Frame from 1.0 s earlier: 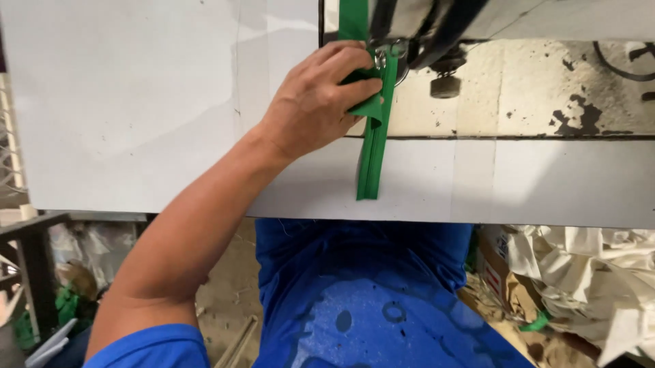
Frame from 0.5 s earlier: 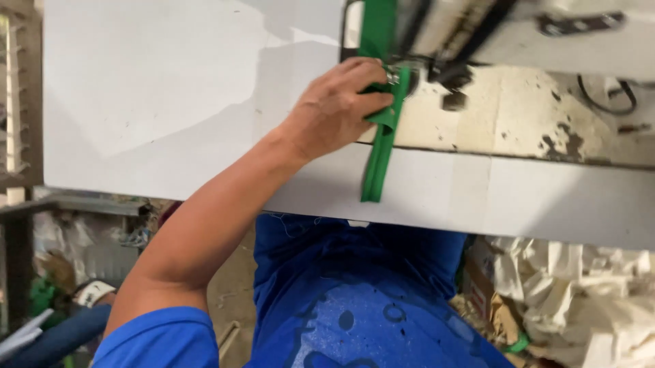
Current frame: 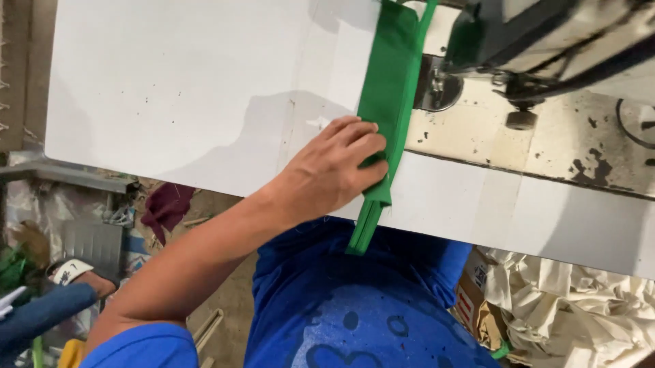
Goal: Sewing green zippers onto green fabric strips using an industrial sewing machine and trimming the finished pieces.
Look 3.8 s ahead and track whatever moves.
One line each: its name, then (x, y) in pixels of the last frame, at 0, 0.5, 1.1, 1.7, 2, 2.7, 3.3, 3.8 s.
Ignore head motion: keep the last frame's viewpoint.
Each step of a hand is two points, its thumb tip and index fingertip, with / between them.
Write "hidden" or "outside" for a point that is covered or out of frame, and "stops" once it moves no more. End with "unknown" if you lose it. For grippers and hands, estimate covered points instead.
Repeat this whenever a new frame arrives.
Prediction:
green fabric strip with zipper: (387, 123) (365, 135) (368, 133) (356, 126) (345, 128) (366, 129) (357, 126) (350, 135)
left hand: (381, 167)/(385, 165) (350, 190)/(355, 187) (378, 223)/(360, 188) (326, 162)/(351, 160) (329, 180)/(343, 164) (361, 94)/(354, 96) (343, 33)/(341, 31) (289, 210)/(342, 167)
right hand: (493, 215)/(495, 183) (393, 156)/(400, 145) (418, 137)/(442, 153) (379, 146)/(405, 158) (410, 129)/(420, 140) (333, 211)/(347, 176) (340, 209)/(347, 181) (351, 202)/(351, 183)

